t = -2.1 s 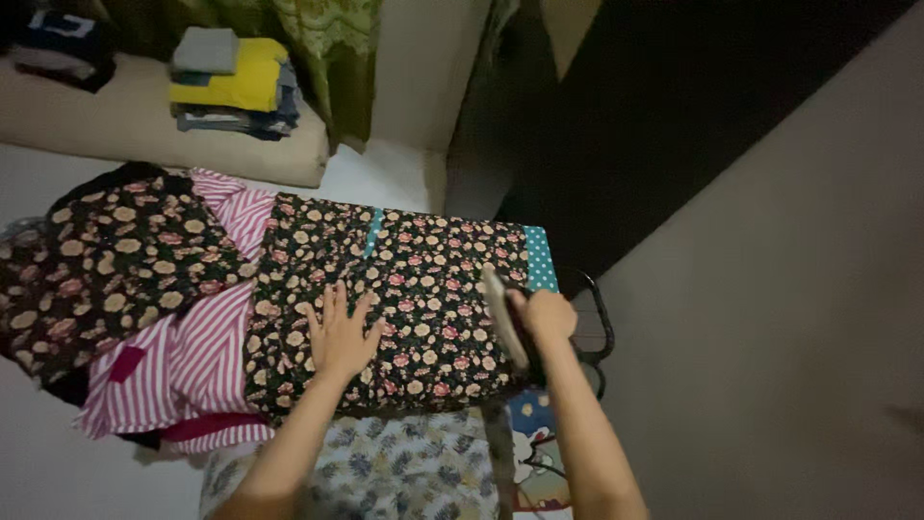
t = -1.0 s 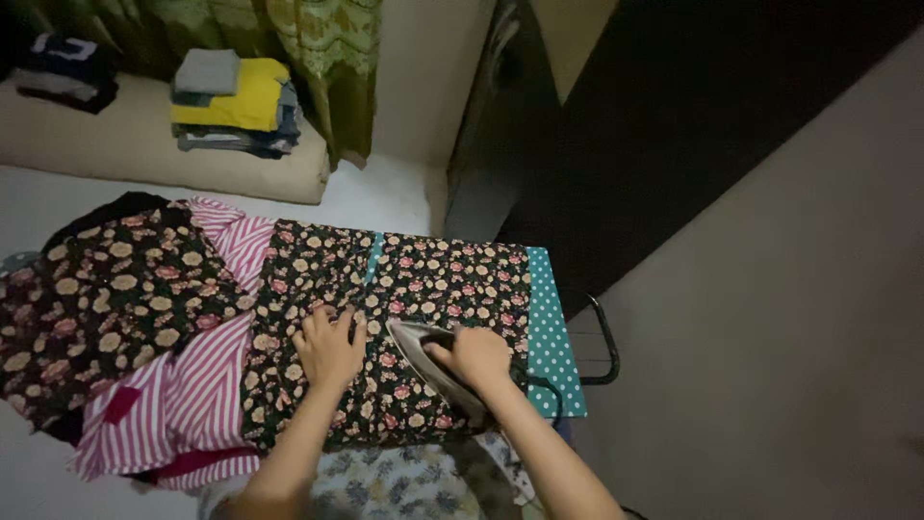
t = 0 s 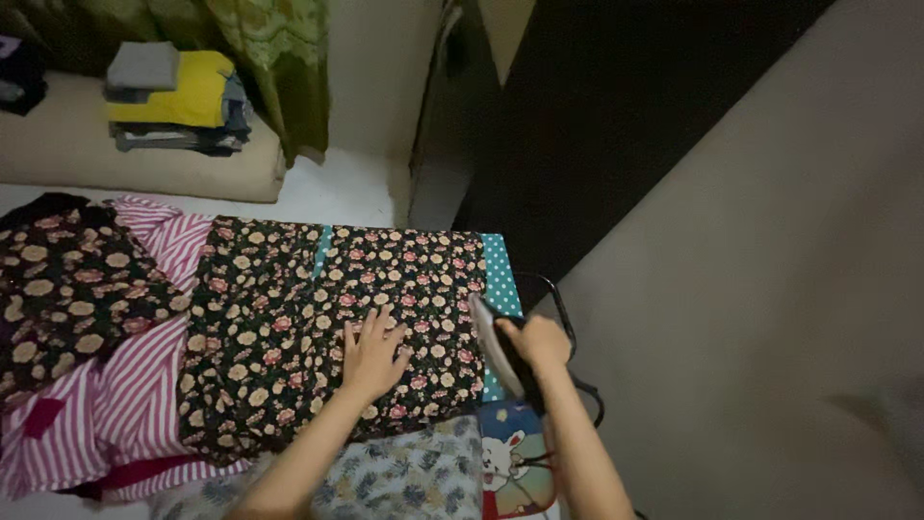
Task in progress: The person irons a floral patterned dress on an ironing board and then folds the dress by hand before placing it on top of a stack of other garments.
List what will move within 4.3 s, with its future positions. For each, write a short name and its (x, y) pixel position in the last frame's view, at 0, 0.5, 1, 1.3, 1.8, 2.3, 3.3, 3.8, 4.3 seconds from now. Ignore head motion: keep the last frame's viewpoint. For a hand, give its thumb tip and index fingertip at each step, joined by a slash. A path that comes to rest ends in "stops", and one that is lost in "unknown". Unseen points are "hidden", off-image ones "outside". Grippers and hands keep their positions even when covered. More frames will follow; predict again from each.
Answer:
black clothes iron: (505, 354) (551, 326) (547, 325) (559, 329) stops
black floral dress: (332, 329) (332, 329) (332, 329) (332, 329) (336, 343) (340, 335) (344, 349) (258, 327) (289, 310)
left hand: (406, 354)/(402, 328) (404, 358)/(399, 325) (358, 336)/(342, 314) (287, 345)/(273, 333) (317, 400)/(309, 394) (357, 404)/(359, 412) (362, 451)/(370, 439) (233, 389)/(209, 358) (201, 289)/(188, 264)
right hand: (497, 322)/(531, 335) (547, 296)/(572, 308) (550, 294)/(573, 288) (463, 336)/(474, 338) (367, 412)/(359, 389) (365, 411)/(369, 398) (356, 299)/(354, 270) (388, 227)/(383, 228) (453, 256)/(458, 250)

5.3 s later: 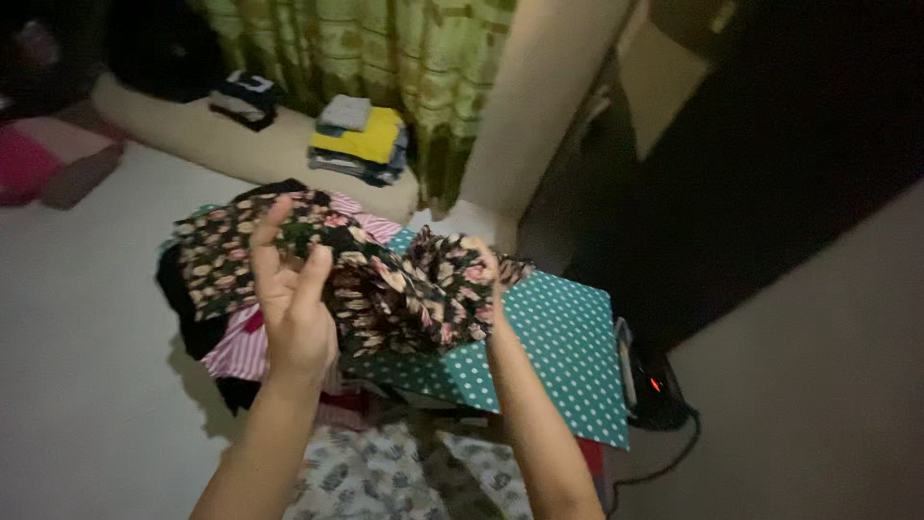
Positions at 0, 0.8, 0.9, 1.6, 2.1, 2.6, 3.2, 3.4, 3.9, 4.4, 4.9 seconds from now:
black floral dress: (404, 289) (139, 414) (132, 429) (215, 369) (190, 398) (191, 428) (142, 433) (147, 426) (192, 370) (172, 365) (146, 384)
left hand: (325, 246)/(285, 199) (100, 308)/(94, 291) (121, 315)/(113, 309) (66, 370)/(78, 331) outside (143, 327)/(153, 328) (103, 376)/(102, 358) (74, 382)/(89, 356) (123, 333)/(127, 325) (55, 328)/(36, 320) (92, 333)/(59, 327)
right hand: (438, 277)/(450, 242) (231, 323)/(208, 285) (213, 328)/(188, 284) (268, 278)/(251, 269) (282, 299)/(267, 291) (180, 304)/(162, 309) (161, 385)/(163, 357) (189, 368)/(200, 340) (179, 304)/(144, 286) (202, 281)/(152, 238) (215, 309)/(177, 280)

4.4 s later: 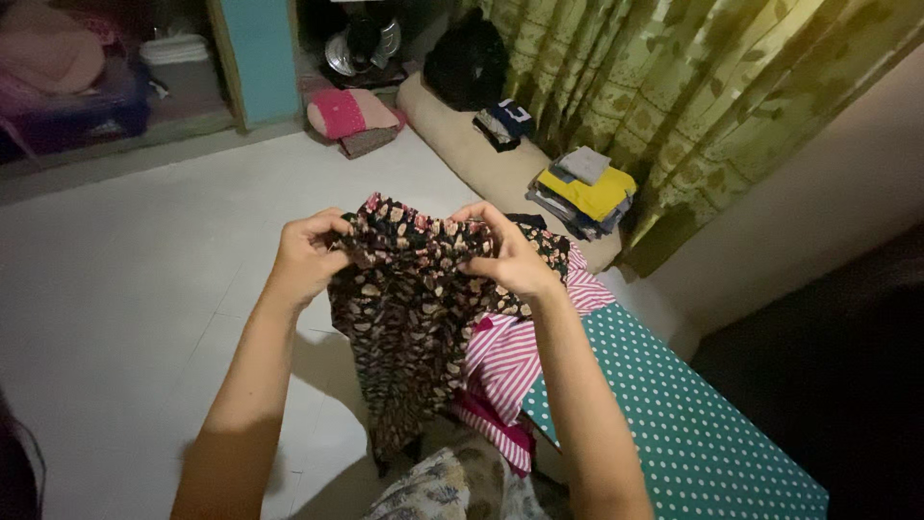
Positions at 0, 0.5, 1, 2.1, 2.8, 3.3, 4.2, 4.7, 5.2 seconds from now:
black floral dress: (409, 318) (386, 322) (401, 341) (463, 302) (459, 293) (615, 407) (567, 445) (565, 444) (583, 448)
left hand: (364, 251)/(360, 240) (380, 266)/(367, 252) (393, 308)/(392, 279) (408, 354)/(387, 343) (328, 253)/(328, 242) (519, 287)/(513, 276) (548, 345)/(543, 340) (563, 344)/(562, 338) (575, 352)/(581, 347)
right hand: (467, 270)/(455, 220) (461, 295)/(449, 258) (416, 273)/(426, 252) (525, 216)/(552, 199) (659, 245)/(675, 256) (869, 460)/(871, 457) (720, 458)/(766, 475) (668, 435)/(706, 439) (735, 489)/(742, 485)

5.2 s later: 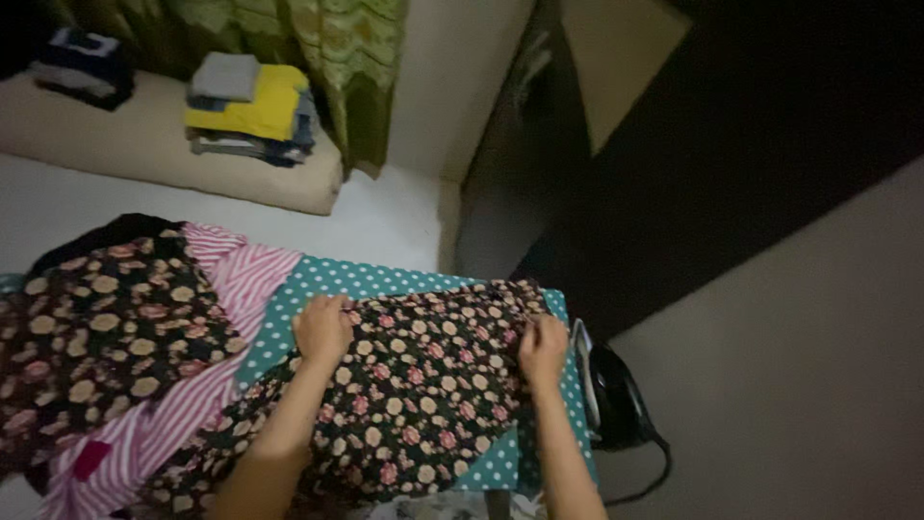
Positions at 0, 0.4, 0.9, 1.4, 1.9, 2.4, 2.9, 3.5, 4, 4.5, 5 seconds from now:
black clothes iron: (609, 390) (598, 377) (509, 347) (423, 346) (453, 356) (483, 351) (414, 354) (406, 375) (452, 385) (592, 379) (583, 383)
black floral dress: (404, 393) (407, 384) (392, 391) (392, 391) (392, 391) (392, 391) (367, 401) (354, 406) (386, 394) stops
left hand: (342, 315)/(345, 305) (351, 306)/(348, 301) (349, 309)/(345, 307) (344, 308)/(343, 306) (345, 309)/(345, 306) (348, 310)/(343, 300) (329, 332)/(319, 329) (313, 332)/(299, 327) (375, 340)/(372, 330) (433, 368)/(422, 331) (401, 355)/(391, 326)
right hand: (530, 328)/(534, 320) (604, 354)/(624, 362) (508, 320)/(540, 330) (421, 315)/(446, 333) (455, 323)/(471, 342) (481, 313)/(506, 326) (411, 320)/(444, 320) (405, 341)/(432, 353) (438, 349)/(468, 352) (585, 352)/(607, 370) (577, 347)/(601, 361)

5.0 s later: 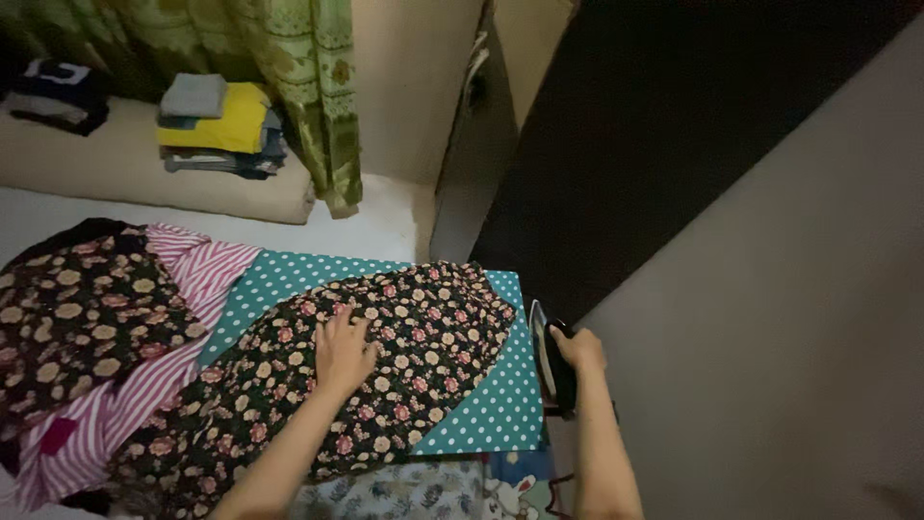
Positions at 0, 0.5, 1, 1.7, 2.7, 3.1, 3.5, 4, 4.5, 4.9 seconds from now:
black floral dress: (354, 376) (348, 375) (314, 286) (313, 333) (336, 378) (316, 421) (311, 443) (317, 411) outside outside
left hand: (374, 346)/(364, 319) (272, 326)/(251, 321) (272, 255)/(300, 253) (252, 322)/(244, 302) (310, 354)/(306, 351) (293, 411)/(299, 395) (281, 442)/(278, 416) (267, 416)/(281, 415) (210, 412)/(229, 386) outside
right hand: (551, 328)/(577, 340) (471, 339)/(494, 347) (509, 193)/(500, 185) (363, 379)/(386, 392) (436, 366)/(430, 374) (418, 439)/(419, 421) (431, 471)/(437, 427) (439, 438)/(441, 419) (470, 434)/(460, 415) outside

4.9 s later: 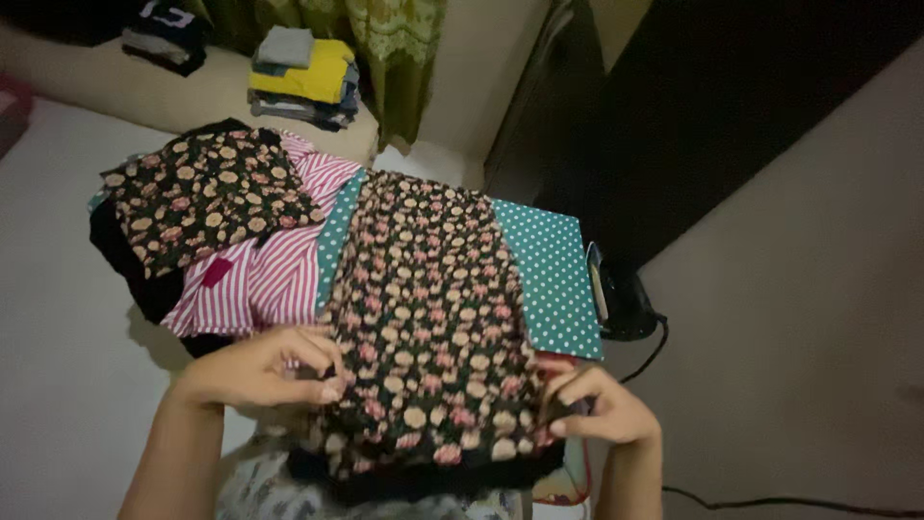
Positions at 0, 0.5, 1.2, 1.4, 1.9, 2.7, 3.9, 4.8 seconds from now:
black floral dress: (429, 325) (422, 268) (422, 280) (419, 286) (424, 306) (469, 110) (447, 264) (440, 286)
left hand: (337, 399)/(327, 402) (362, 261)/(362, 269) (361, 331)/(345, 337) (372, 305)/(355, 302) (365, 367)/(355, 345) (413, 45)/(399, 6) (375, 284)/(358, 258) (365, 338)/(349, 301)
right hand: (557, 426)/(571, 430) (513, 272)/(499, 271) (480, 347)/(492, 339) (471, 333)/(499, 316) (487, 397)/(491, 374) (566, 90)/(580, 75) (526, 300)/(524, 297) (517, 366)/(512, 358)

